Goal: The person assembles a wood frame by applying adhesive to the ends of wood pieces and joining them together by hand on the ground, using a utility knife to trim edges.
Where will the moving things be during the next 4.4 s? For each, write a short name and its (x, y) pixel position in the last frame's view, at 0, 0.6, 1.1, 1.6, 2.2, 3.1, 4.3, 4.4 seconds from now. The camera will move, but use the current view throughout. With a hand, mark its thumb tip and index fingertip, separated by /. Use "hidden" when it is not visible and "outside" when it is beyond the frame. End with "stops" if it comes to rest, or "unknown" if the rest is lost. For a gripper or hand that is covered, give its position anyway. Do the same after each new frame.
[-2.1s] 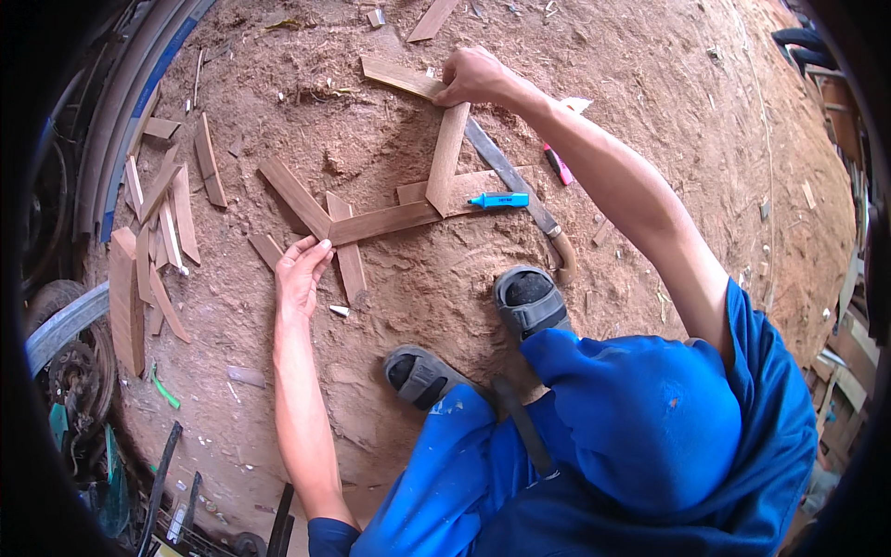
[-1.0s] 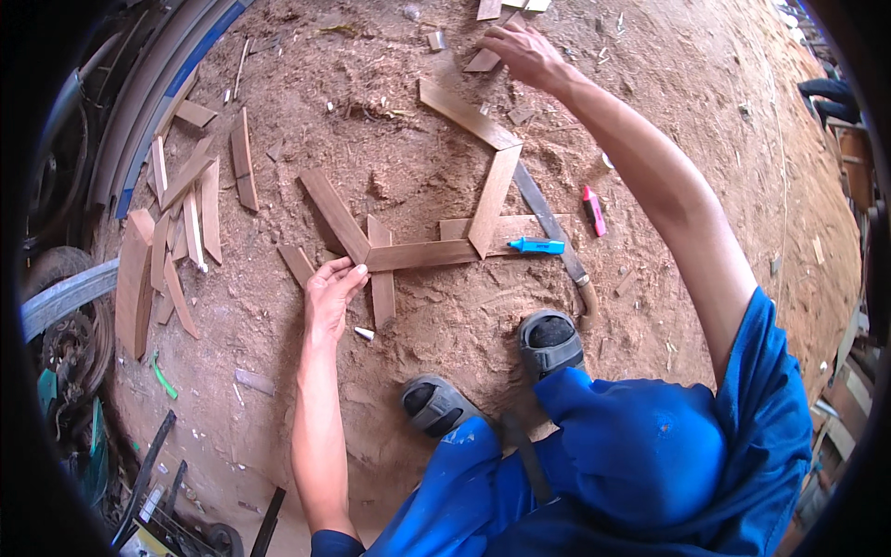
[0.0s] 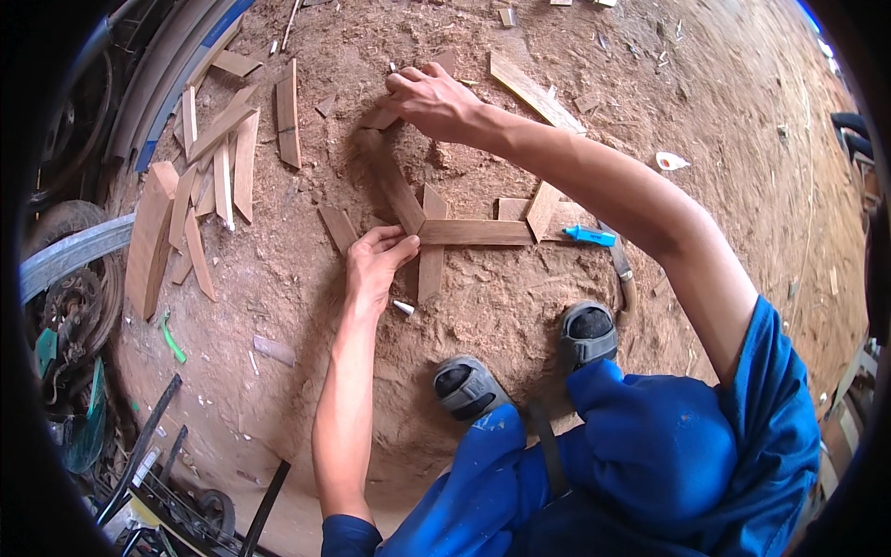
light mitered wood slat: (544, 205) (544, 205) (544, 205) (544, 205) (564, 179) (569, 179) stops
right hand: (412, 107)/(382, 99) (400, 107)/(368, 105) (465, 63)/(440, 51) (531, 130)/(532, 104) (542, 250)/(533, 224) (536, 249)/(533, 224) (546, 227)/(547, 202) (556, 181)/(565, 157)

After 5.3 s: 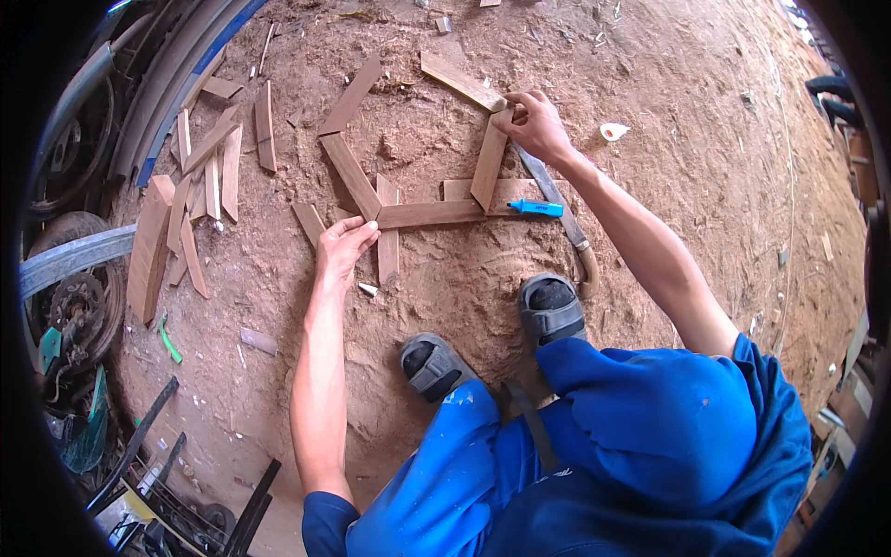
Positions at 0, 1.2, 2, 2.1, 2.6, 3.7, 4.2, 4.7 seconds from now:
tan angled wood strip: (388, 234) (388, 234) (388, 234) (388, 234) (388, 234) (388, 236) (385, 239) (386, 254)
left hand: (372, 224)/(365, 218) (371, 225)/(365, 221) (369, 225)/(365, 221) (369, 225)/(365, 221) (367, 227)/(363, 222) (405, 262)/(371, 246) (392, 267)/(370, 253) (392, 275)/(364, 266)
right hand: (497, 121)/(507, 97) (488, 225)/(477, 189) (485, 219)/(477, 191) (485, 219)/(476, 191) (484, 218)/(477, 191) (529, 223)/(519, 196) (518, 217)/(522, 186) (524, 216)/(514, 184)

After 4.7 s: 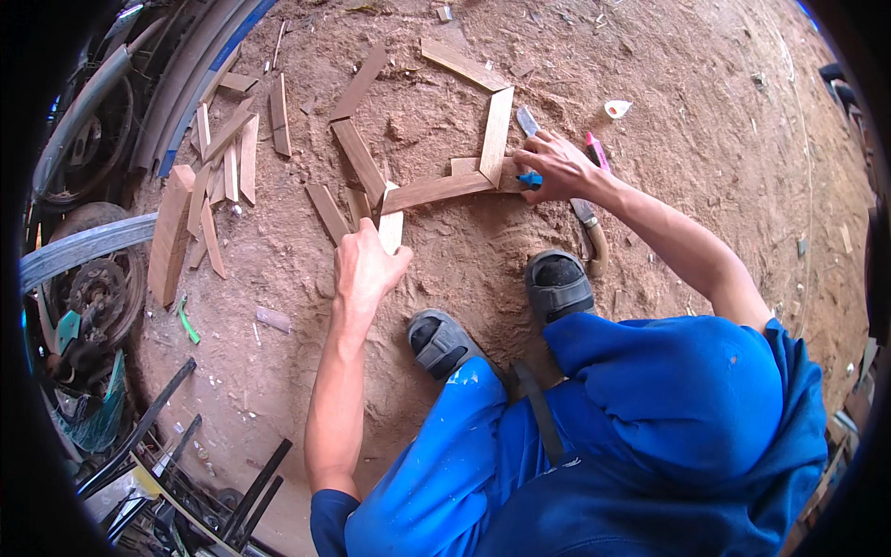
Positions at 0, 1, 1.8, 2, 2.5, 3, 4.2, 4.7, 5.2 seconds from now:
tan angled wood strip: (391, 226) (338, 364) stops
wide pale wood board: (508, 174) (507, 176) (509, 182) (511, 183) (517, 183) (539, 174) (544, 164) (542, 167) (529, 161)
blue highlighter: (530, 178) (548, 165) (595, 165) stops
left hand: (399, 248)/(372, 240) (395, 336)/(370, 332) (332, 256)/(318, 213) (392, 219)/(387, 176) (433, 207)/(439, 178) (437, 193)/(438, 167) (336, 193)/(333, 170) (289, 184)/(282, 166) (346, 193)/(345, 175)
right hand: (532, 193)/(521, 162) (549, 214)/(549, 188) (527, 212)/(523, 177) (522, 200)/(517, 162) (540, 207)/(535, 169) (564, 199)/(551, 155) (522, 150)/(553, 151) (517, 154)/(540, 158) (496, 153)/(521, 156)

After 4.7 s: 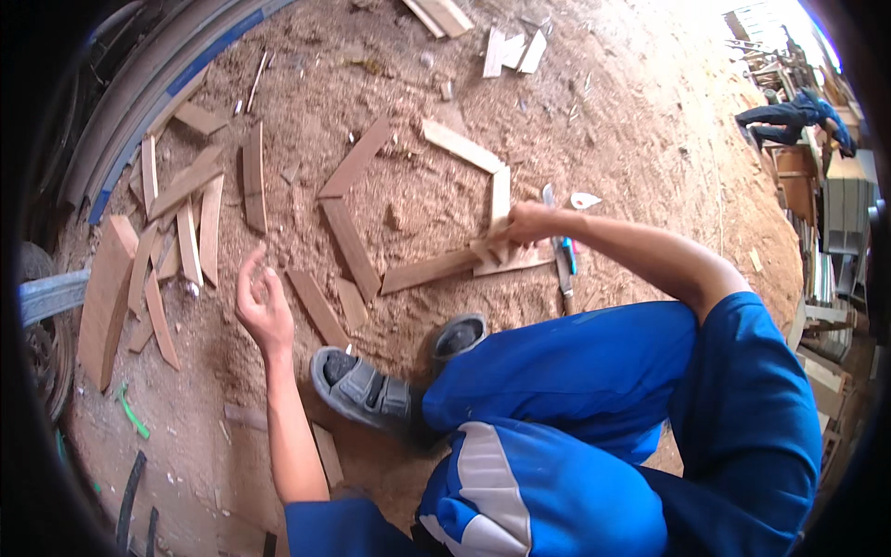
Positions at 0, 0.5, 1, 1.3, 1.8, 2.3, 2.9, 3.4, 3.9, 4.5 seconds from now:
left hand: (268, 269)/(260, 247) (343, 287)/(341, 267) (358, 304)/(356, 286) (347, 240)/(343, 230) (361, 283)/(351, 271) (367, 291)/(359, 267) (369, 270)/(337, 251) (374, 278)/(342, 262) (377, 277)/(369, 276) (375, 283)/(365, 274)
right hand: (493, 243)/(509, 244) (481, 245)/(497, 245) (481, 243)/(501, 240) (487, 242)/(515, 236) (435, 274)/(427, 250) (435, 284)/(426, 262) (437, 289)/(426, 265) (437, 289)/(427, 265) (435, 286)/(426, 262) (431, 285)/(425, 261)

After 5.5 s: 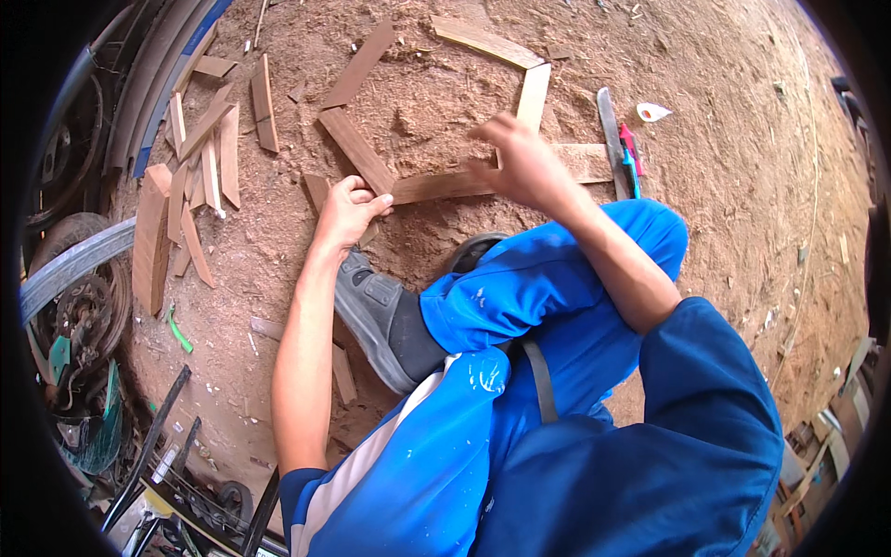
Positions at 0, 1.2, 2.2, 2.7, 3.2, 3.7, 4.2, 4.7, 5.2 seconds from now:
light mitered wood slat: (532, 104) (528, 129) (514, 116) (504, 121) (476, 97) (476, 97) (476, 97) (502, 109) (517, 130)
wide pale wood board: (579, 163) (579, 163) (579, 163) (550, 164) (553, 145) (645, 105) (725, 185) stops
right hand: (470, 166)/(475, 139) (519, 172)/(505, 141) (519, 172)/(499, 131) (544, 182)/(525, 132) (547, 161)/(505, 111) (644, 90)/(678, 42) (665, 114)/(676, 99) (518, 139)/(522, 117) (520, 166)/(539, 133)

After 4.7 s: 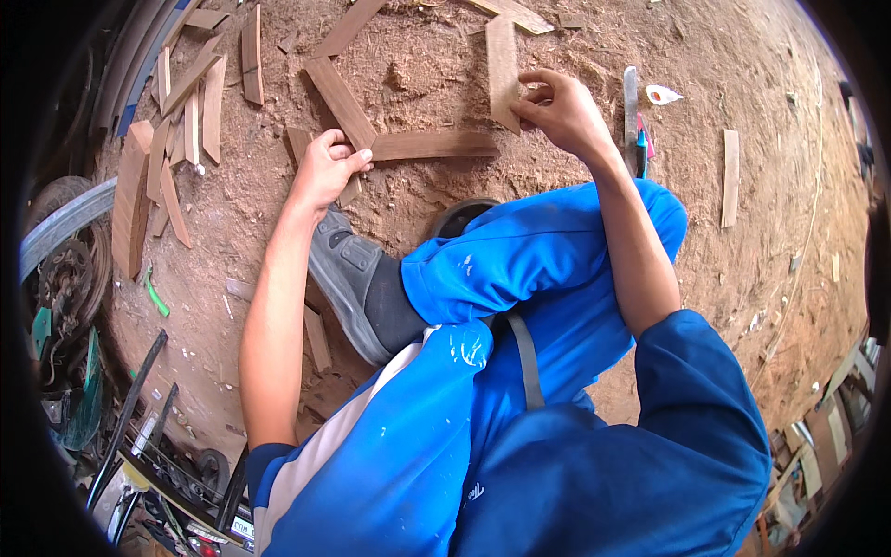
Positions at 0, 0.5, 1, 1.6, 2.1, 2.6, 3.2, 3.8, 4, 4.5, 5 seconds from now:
dark brown mitered wood slat: (434, 145) (436, 143) (436, 144) (437, 144) (448, 144) (449, 139) (453, 143) (452, 146) (453, 148) (457, 140) (458, 135)
brown mitered wood slat: (340, 102) (338, 102) (337, 102) (339, 100) (353, 103) (360, 95) (359, 109) (364, 106) (363, 106) (359, 100) (354, 96)
light mitered wood slat: (503, 74) (517, 96) (521, 96) (520, 96) (522, 86) (528, 78) (528, 79) (531, 78) (529, 79) (535, 77) (537, 74)
left hand: (368, 152)/(362, 141) (367, 151)/(360, 141) (368, 148)/(362, 140) (369, 148)/(361, 140) (384, 151)/(377, 140) (385, 150)/(368, 136) (383, 165)/(365, 159) (393, 172)/(377, 161) (400, 188)/(383, 174) (400, 162)/(385, 154) (403, 153)/(393, 117)
right hand: (517, 105)/(523, 83) (518, 133)/(540, 101) (512, 128)/(540, 100) (511, 135)/(537, 108) (514, 156)/(523, 107) (518, 142)/(516, 106) (520, 146)/(519, 111) (509, 148)/(499, 109) (508, 146)/(498, 111) (513, 147)/(496, 112) (505, 147)/(492, 118)

